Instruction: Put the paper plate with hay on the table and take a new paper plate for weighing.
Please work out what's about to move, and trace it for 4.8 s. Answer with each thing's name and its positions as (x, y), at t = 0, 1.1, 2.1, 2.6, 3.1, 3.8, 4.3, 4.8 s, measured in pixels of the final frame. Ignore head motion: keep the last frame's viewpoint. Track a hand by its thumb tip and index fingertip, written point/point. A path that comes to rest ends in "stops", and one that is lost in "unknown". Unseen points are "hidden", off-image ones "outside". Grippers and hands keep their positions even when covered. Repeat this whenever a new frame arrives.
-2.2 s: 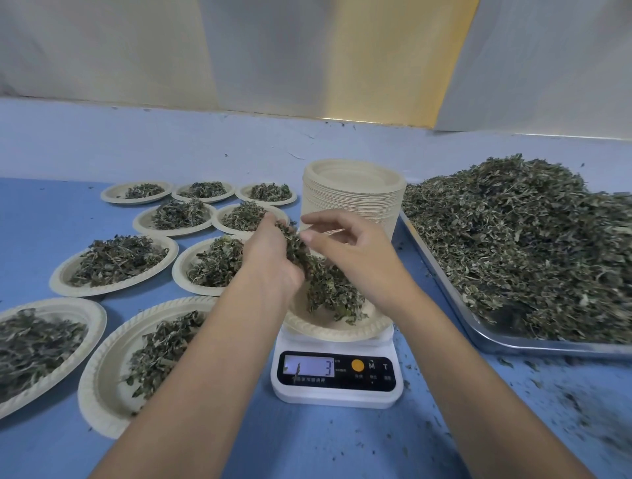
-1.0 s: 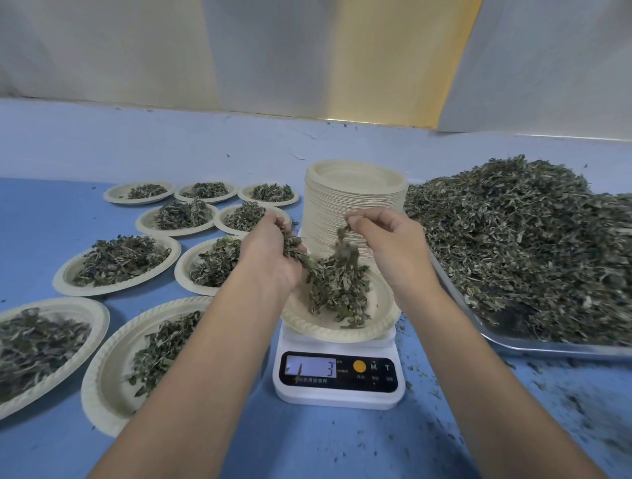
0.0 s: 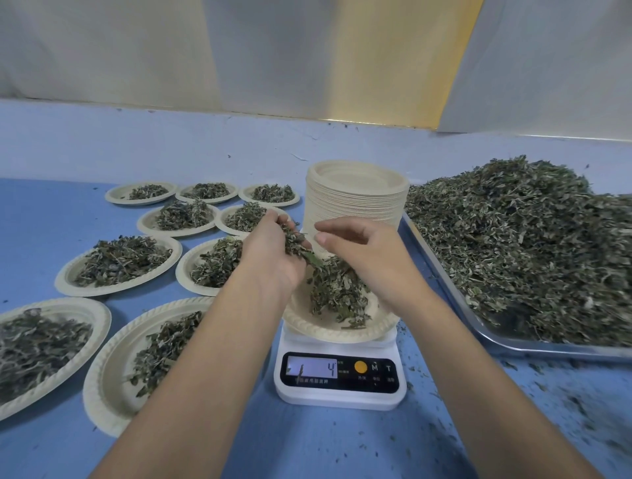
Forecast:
handful of hay: (295, 243) (290, 237) (312, 237) (350, 232) (347, 240) hidden hidden hidden
left hand: (278, 213)/(288, 217) (275, 222)/(285, 216) (300, 219)/(314, 214) (313, 213)/(332, 212) (319, 199)/(346, 202) (320, 202)/(347, 212) (351, 201)/(374, 203) (426, 208)/(453, 208)
right hand: (316, 234)/(313, 225) (342, 234)/(335, 224) (334, 230)/(335, 222) (355, 225)/(355, 224) (351, 227)/(345, 232) (350, 226)/(342, 236) (395, 216)/(383, 218) (438, 259)/(462, 251)

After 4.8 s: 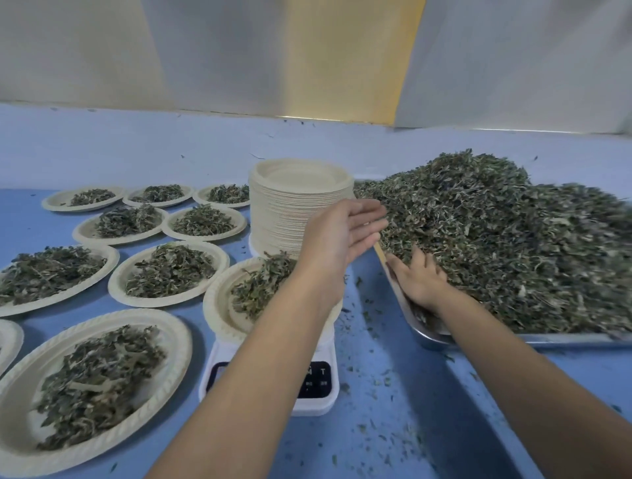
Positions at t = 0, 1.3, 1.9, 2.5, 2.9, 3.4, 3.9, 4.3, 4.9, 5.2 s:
small clump of hay: hidden (403, 258) (275, 227) (275, 223) (253, 214) (259, 216) (260, 217) (274, 216) (407, 237) (435, 258)
left hand: (358, 206)/(383, 204) (375, 230)/(399, 228) (268, 204)/(279, 198) (264, 218)/(268, 206) (242, 206)/(245, 193) (245, 210)/(248, 197) (247, 213)/(250, 200) (261, 212)/(267, 199) (394, 229)/(407, 218) (423, 249)/(435, 243)
right hand: (387, 254)/(412, 245) (413, 234)/(414, 232) (269, 214)/(255, 212) (268, 225)/(268, 202) (264, 230)/(267, 224) (271, 224)/(272, 220) (272, 225)/(271, 227) (285, 222)/(278, 220) (416, 252)/(428, 263) (439, 272)/(437, 280)

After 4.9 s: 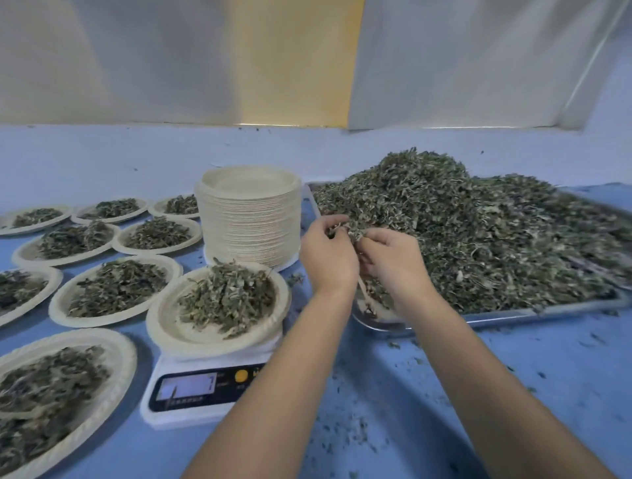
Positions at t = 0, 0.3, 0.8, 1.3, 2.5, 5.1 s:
paper plate with hay: (218, 307) (218, 307) (218, 307) (218, 307) (223, 304) outside
small clump of hay: (349, 234) (380, 252) (385, 274) hidden hidden hidden
left hand: (337, 228)/(348, 216) (367, 244)/(380, 238) (382, 246)/(393, 237) (328, 237)/(333, 215) (163, 264)/(174, 247) outside
right hand: (360, 248)/(367, 257) (386, 265)/(382, 273) (391, 249)/(381, 237) (339, 238)/(327, 220) (274, 257)/(256, 242) (70, 218)/(54, 217)

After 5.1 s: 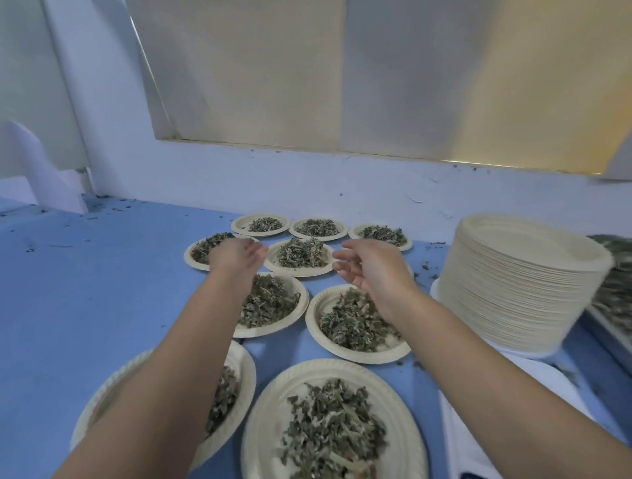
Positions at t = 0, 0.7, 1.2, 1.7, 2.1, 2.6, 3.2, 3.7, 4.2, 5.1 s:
beige paper plate: (533, 243) (533, 243) (541, 242) (544, 216) (577, 255) (541, 374) (525, 402) (538, 415) (549, 422) (549, 422)
left hand: (249, 250)/(251, 245) (473, 264)/(494, 256) (468, 264)/(491, 252) (478, 269)/(501, 264) (480, 252)/(494, 280) (438, 300)/(431, 340) (430, 335)/(429, 360) (434, 324)/(425, 355) (558, 307)/(585, 329) outside
right hand: (348, 247)/(341, 245) (526, 248)/(509, 246) (538, 260)/(519, 263) (537, 257)/(523, 235) (589, 291)/(575, 253) outside/(618, 337) outside/(576, 365) outside/(590, 379) outside outside

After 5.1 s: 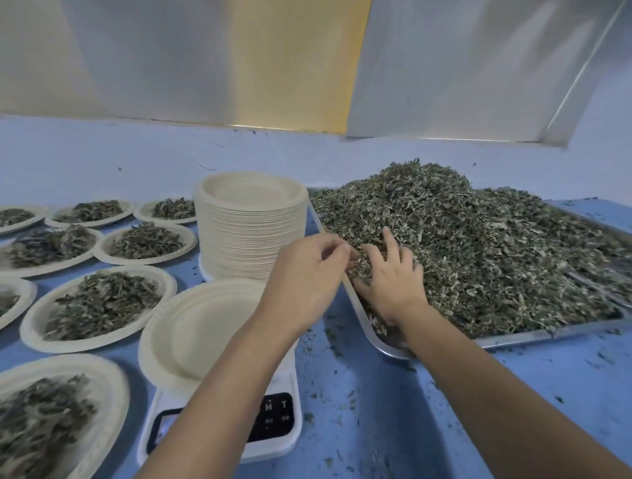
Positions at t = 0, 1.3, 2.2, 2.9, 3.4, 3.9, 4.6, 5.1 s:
large handful of hay: hidden (380, 248) (244, 289) (240, 271) (257, 246) (226, 266) (212, 273) (253, 328)
left hand: (345, 242)/(364, 254) (263, 236)/(284, 244) (149, 211)/(179, 214) (158, 216)/(185, 221) (176, 225)/(201, 224) (210, 245)/(225, 235) (183, 255)/(199, 247) (194, 232)/(223, 233)
right hand: (354, 277)/(364, 244) (390, 209)/(374, 210) (206, 259)/(205, 281) (212, 245)/(191, 243) (235, 231)/(212, 231) (198, 249)/(177, 252) (241, 243)/(216, 235) (245, 246)/(218, 238)

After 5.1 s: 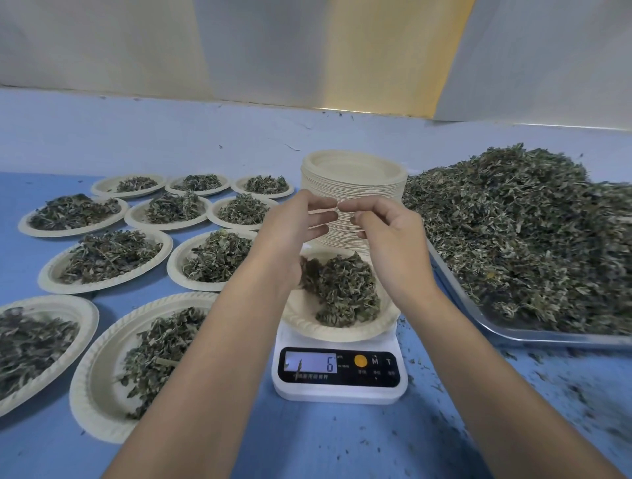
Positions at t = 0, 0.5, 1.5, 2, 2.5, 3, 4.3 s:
left hand: (315, 198)/(339, 201) (328, 199)/(353, 197) (397, 206)/(422, 205) (390, 204)/(414, 204) (379, 203)/(405, 201) (385, 202)/(411, 202) (320, 185)/(344, 192)
right hand: (359, 214)/(340, 204) (390, 212)/(371, 201) (443, 268)/(432, 260) (440, 264)/(456, 243) (443, 263)/(432, 240) (443, 272)/(439, 254) (318, 207)/(314, 211)

